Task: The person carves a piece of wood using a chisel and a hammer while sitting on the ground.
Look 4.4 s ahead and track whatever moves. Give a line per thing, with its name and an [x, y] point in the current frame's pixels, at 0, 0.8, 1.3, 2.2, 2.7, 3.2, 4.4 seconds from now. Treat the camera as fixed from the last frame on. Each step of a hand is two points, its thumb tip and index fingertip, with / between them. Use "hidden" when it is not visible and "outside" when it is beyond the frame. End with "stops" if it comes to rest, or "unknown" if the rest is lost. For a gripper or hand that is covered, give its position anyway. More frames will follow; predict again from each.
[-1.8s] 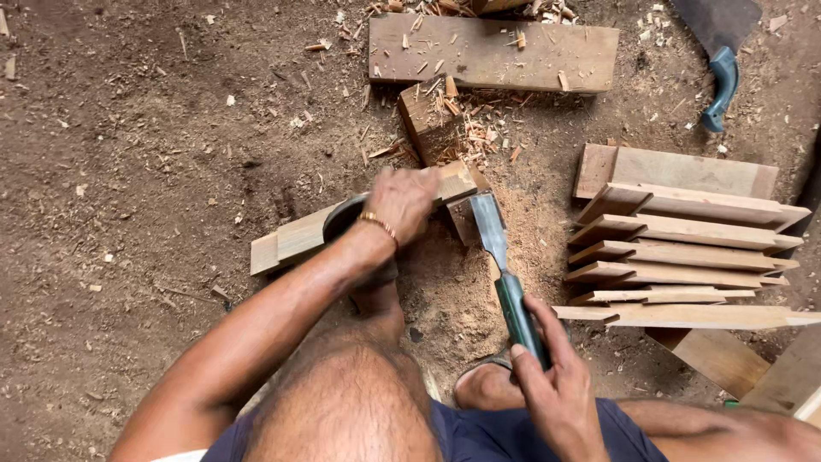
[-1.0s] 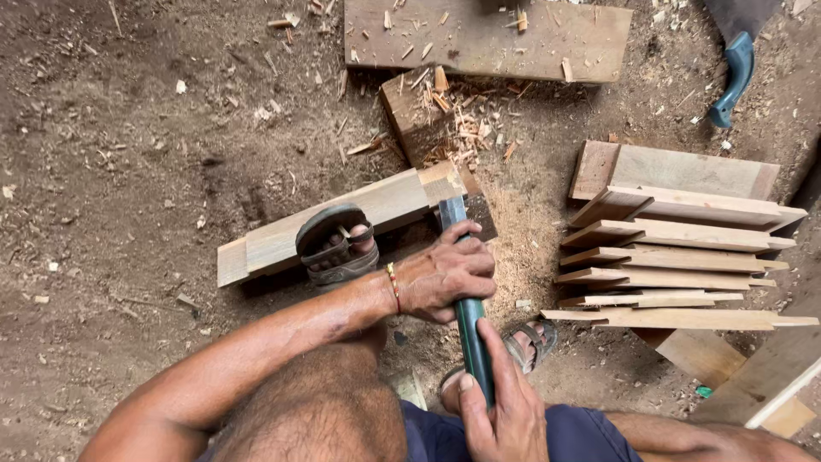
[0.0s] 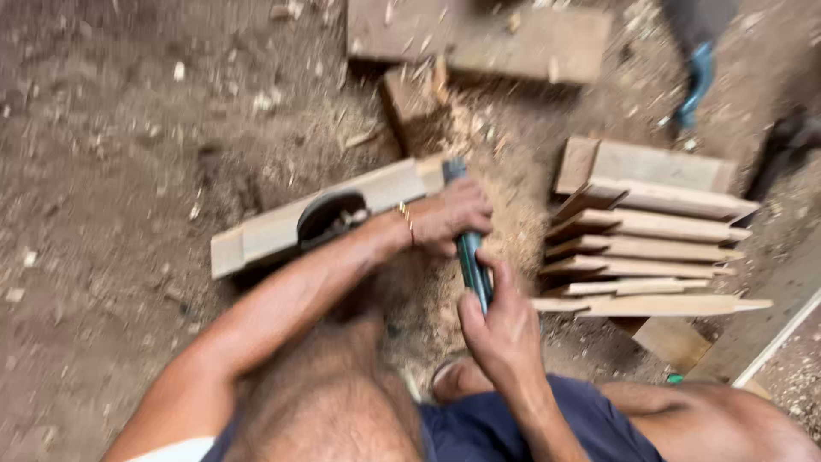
chisel with green handle: [467, 236] [480, 266] [484, 224] [487, 236] [490, 237] [524, 249] [515, 241]
left hand: [471, 260]/[473, 253] [475, 282]/[484, 271] [487, 244]/[491, 235] [500, 247]/[490, 246] [493, 233]/[487, 227] [525, 257]/[527, 248] [509, 251]/[522, 239]
right hand: [473, 296]/[487, 258] [485, 326]/[499, 283] [504, 283]/[509, 241] [497, 295]/[501, 248] [492, 277]/[494, 238] [550, 295]/[556, 252] [546, 283]/[541, 239]

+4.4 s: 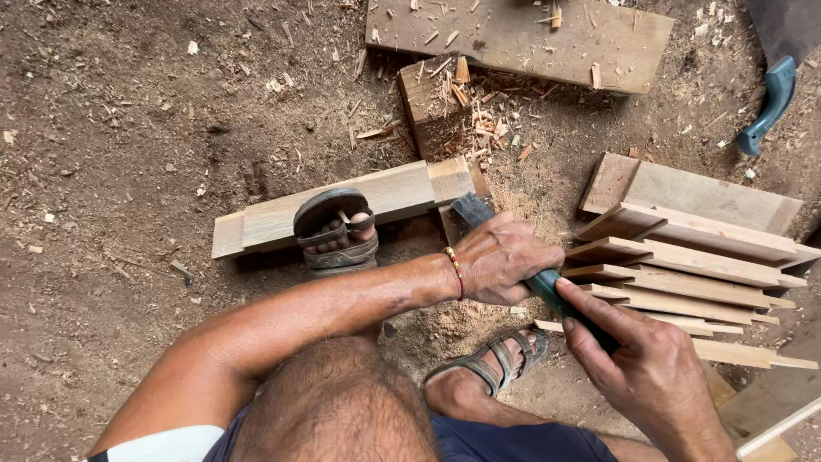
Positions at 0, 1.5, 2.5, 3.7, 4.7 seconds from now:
chisel with green handle: [532, 272] [497, 287] [494, 290] [483, 277] [474, 270]
left hand: [525, 279]/[540, 269] [515, 301]/[504, 287] [510, 313]/[503, 300] [510, 313]/[492, 293] [494, 303]/[483, 287]
right hand: [561, 326]/[561, 276] [516, 352]/[523, 306] [503, 346]/[513, 309] [494, 338]/[501, 301] [485, 333]/[490, 289]

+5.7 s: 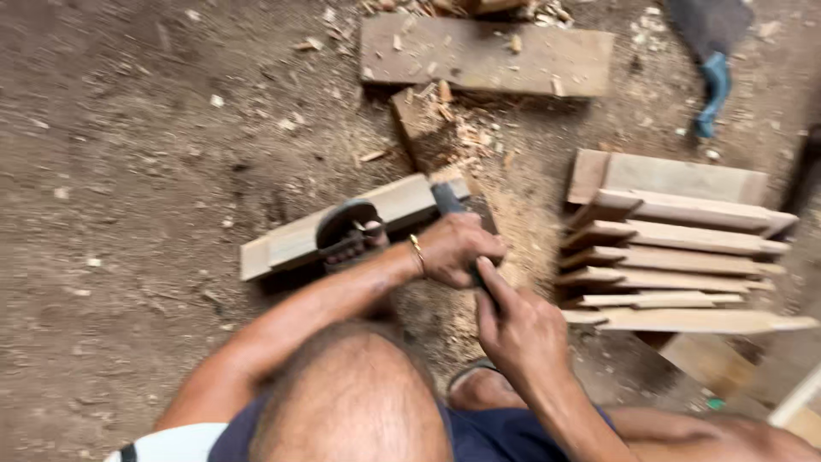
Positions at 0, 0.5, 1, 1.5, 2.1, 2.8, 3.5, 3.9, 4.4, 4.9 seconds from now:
chisel with green handle: [470, 249] [480, 244] [478, 255] [479, 252] [472, 254] [520, 277] [532, 307] [535, 306] [543, 305] [530, 299]
light wooden piece with tenon ends: [353, 225] [353, 225] [353, 225] [353, 225] [353, 225] [335, 234] [374, 227] [379, 229] [302, 86] [323, 187]
left hand: [477, 277]/[480, 268] [490, 287]/[507, 267] [499, 285]/[490, 273] [497, 277]/[489, 269] [485, 279]/[490, 269] [403, 215]/[398, 161] [376, 234]/[387, 189] [380, 236]/[387, 184] [312, 115]/[311, 50] [263, 177]/[272, 164]
right hand: [480, 296]/[480, 265] [497, 306]/[504, 270] [492, 300]/[493, 268] [488, 293]/[489, 261] [485, 294]/[486, 261] [539, 328]/[547, 295] [541, 339]/[539, 318] [538, 335]/[538, 318] [549, 334]/[551, 315] [540, 330]/[543, 312]

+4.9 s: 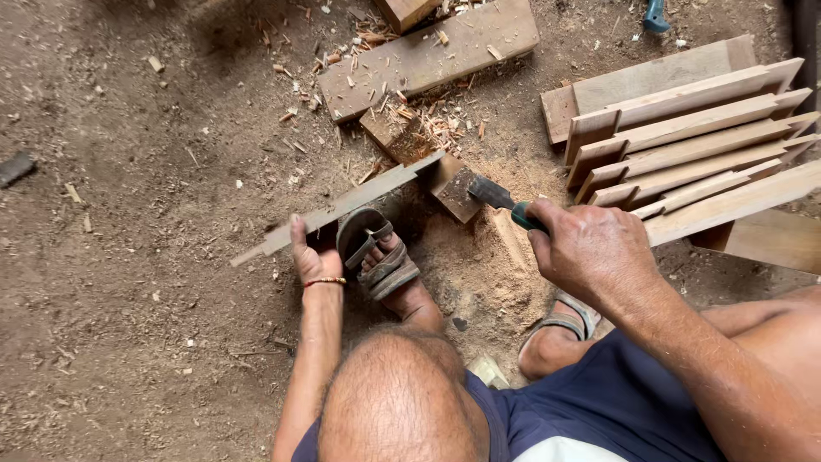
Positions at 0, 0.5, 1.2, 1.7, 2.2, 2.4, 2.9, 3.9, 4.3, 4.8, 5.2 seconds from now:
chisel with green handle: [517, 210] [518, 205] [524, 210] [524, 208] [521, 209] [520, 208] [528, 206] [533, 203] [539, 207] [532, 207] [520, 207]
light wooden piece with tenon ends: [340, 209] [357, 217] [372, 221] [365, 219] [364, 219] [364, 219] [375, 219] [382, 228] stops
left hand: [296, 220]/[302, 211] [318, 240]/[332, 229] [351, 267]/[346, 221] [340, 235]/[347, 212] [340, 232]/[350, 216] [345, 233]/[351, 216] [357, 248]/[361, 211] [519, 224]/[540, 182] [552, 229]/[547, 197] [552, 228]/[546, 203] [545, 227]/[534, 212]
right hand: [534, 231]/[536, 217] [532, 230]/[538, 213] [538, 232]/[545, 212] [540, 234]/[543, 211] [540, 237]/[545, 213] [540, 237]/[544, 213] [547, 234]/[552, 213] [577, 234]/[567, 196] [578, 232]/[570, 198] [566, 231]/[554, 202] [549, 234]/[543, 207]

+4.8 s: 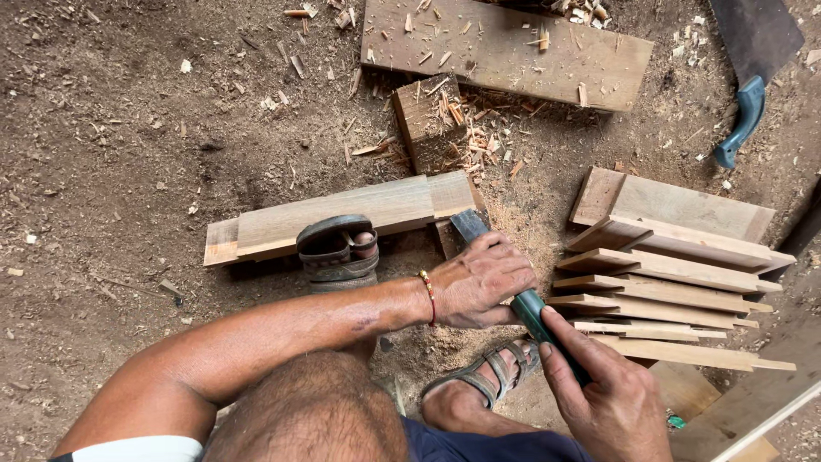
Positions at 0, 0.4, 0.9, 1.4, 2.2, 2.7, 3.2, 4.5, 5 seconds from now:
chisel with green handle: [518, 293] [505, 285] [505, 297] [482, 272] [487, 291] [481, 276] [479, 279] [475, 257] [498, 283]
left hand: [524, 323]/[532, 292] [515, 316]/[513, 290] [513, 326]/[516, 300] [495, 297]/[505, 277] [490, 309]/[500, 292] [488, 298]/[496, 281] [492, 317]/[502, 292] [474, 275]/[487, 265] [508, 319]/[517, 306]
right hand: [542, 351]/[548, 310] [524, 345]/[533, 308] [520, 354]/[529, 315] [502, 326]/[508, 290] [495, 346]/[503, 310] [476, 315]/[484, 280] [474, 305]/[485, 268] [477, 313]/[487, 279] [499, 343]/[514, 307]

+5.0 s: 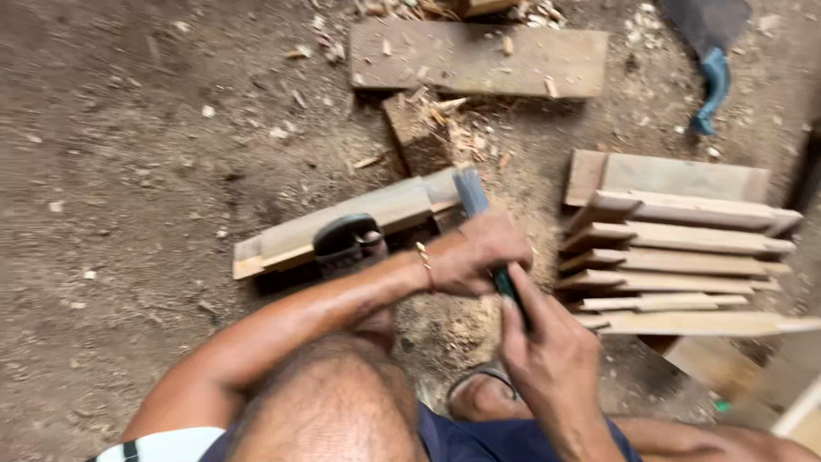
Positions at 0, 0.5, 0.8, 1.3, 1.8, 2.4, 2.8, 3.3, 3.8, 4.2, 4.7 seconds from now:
chisel with green handle: [493, 252] [493, 259] [482, 258] [486, 260] [488, 258] [558, 272] [528, 299] [520, 309] stops
light wooden piece with tenon ends: [350, 223] [350, 223] [350, 223] [350, 223] [350, 223] [350, 223] [344, 213] [353, 207] stops
left hand: [510, 285]/[515, 272] [511, 287]/[517, 277] [508, 293]/[513, 284] [496, 284]/[505, 274] [499, 279]/[503, 264] [299, 165]/[307, 135] [285, 256]/[306, 207] [278, 247]/[310, 204] stops
right hand: [498, 300]/[506, 267] [504, 309]/[505, 277] [504, 308]/[503, 274] [490, 301]/[490, 266] [492, 292]/[489, 251] [577, 319]/[588, 292] [543, 342]/[545, 316] [530, 352]/[538, 327] stops

